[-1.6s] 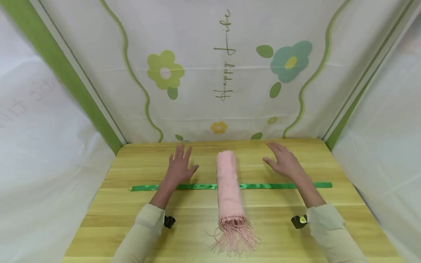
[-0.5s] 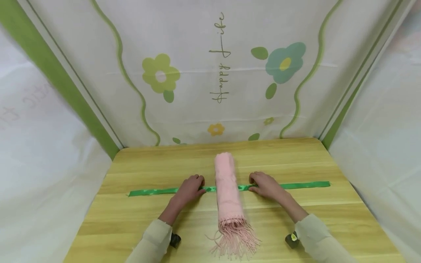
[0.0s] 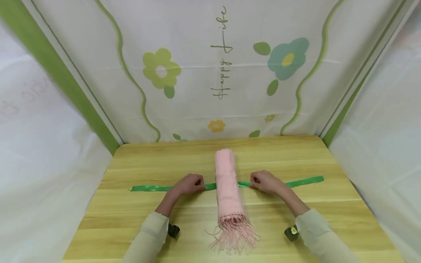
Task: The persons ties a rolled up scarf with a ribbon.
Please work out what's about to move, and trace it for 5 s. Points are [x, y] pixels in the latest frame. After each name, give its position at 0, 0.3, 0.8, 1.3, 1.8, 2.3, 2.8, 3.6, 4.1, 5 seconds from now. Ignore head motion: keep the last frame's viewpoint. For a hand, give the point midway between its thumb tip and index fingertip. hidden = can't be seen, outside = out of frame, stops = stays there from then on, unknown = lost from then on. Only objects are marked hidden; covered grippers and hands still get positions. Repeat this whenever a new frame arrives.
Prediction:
green satin ribbon: [241, 184] [242, 185] [242, 183] [241, 180] [240, 179] [241, 178] [240, 177] [237, 166] [233, 168] [232, 169]
left hand: [203, 189] [202, 190] [202, 188] [205, 181] [204, 178] [204, 175] [212, 171] [217, 167] [220, 167] [221, 161]
right hand: [252, 186] [256, 188] [254, 184] [253, 175] [252, 169] [254, 166] [248, 167] [238, 165] [233, 164] [233, 163]

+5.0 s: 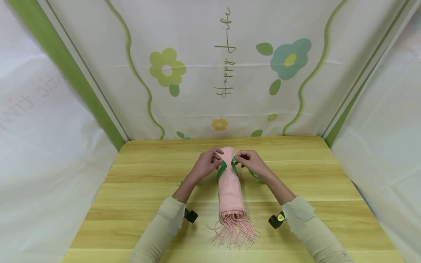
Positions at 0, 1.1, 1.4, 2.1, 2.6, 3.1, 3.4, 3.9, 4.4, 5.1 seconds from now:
left hand: [223, 159] [230, 163] [231, 163] [232, 167] [231, 165] [231, 165] [231, 165] [230, 166] [232, 167] [228, 164]
right hand: [235, 160] [231, 159] [231, 160] [235, 157] [233, 175] [234, 174] [234, 173] [237, 171] [235, 167] [242, 163]

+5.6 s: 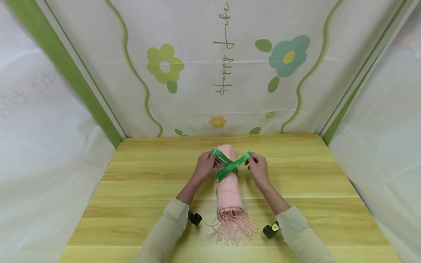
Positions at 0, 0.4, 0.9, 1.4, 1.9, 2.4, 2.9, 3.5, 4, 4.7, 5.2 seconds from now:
left hand: [217, 157] [208, 155] [199, 155] [192, 155] [183, 157] [181, 162] [179, 167] [177, 169] [176, 171] [184, 164] [202, 163]
right hand: [247, 158] [251, 155] [259, 154] [268, 154] [272, 157] [274, 161] [275, 165] [277, 167] [277, 169] [272, 164] [258, 163]

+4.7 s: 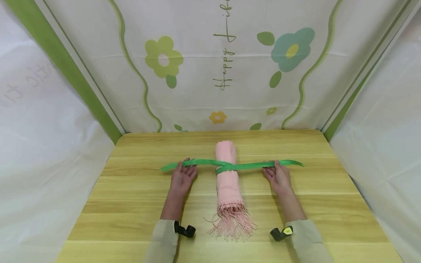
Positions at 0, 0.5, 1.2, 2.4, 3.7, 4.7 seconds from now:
left hand: [184, 161] [202, 160] [207, 159] [209, 160] [202, 163] [211, 159]
right hand: [273, 161] [259, 160] [247, 160] [244, 158] [247, 162] [244, 157]

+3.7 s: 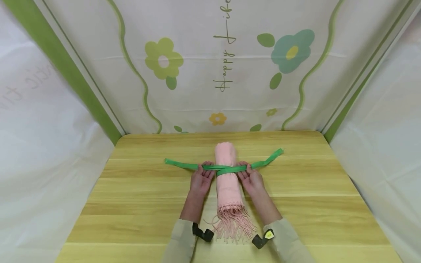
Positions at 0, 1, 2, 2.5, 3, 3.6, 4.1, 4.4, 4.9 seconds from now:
green satin ribbon: [226, 169] [226, 171] [227, 171] [225, 167] [225, 159] stops
left hand: [202, 164] [211, 160] [219, 160] [223, 161] [224, 163] stops
right hand: [247, 164] [244, 158] [240, 151] [233, 152] [229, 155] [226, 157] [226, 158] [227, 158] [227, 162]

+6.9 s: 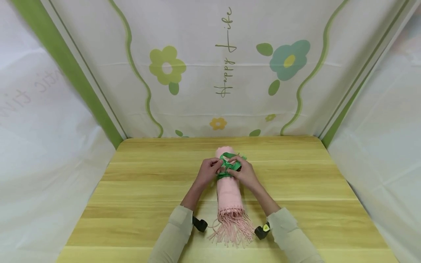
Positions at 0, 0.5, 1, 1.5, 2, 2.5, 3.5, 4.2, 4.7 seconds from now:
right hand: [228, 168] [230, 169] [234, 166] [231, 160] [236, 156] [238, 157] [238, 158] [248, 165] [255, 164]

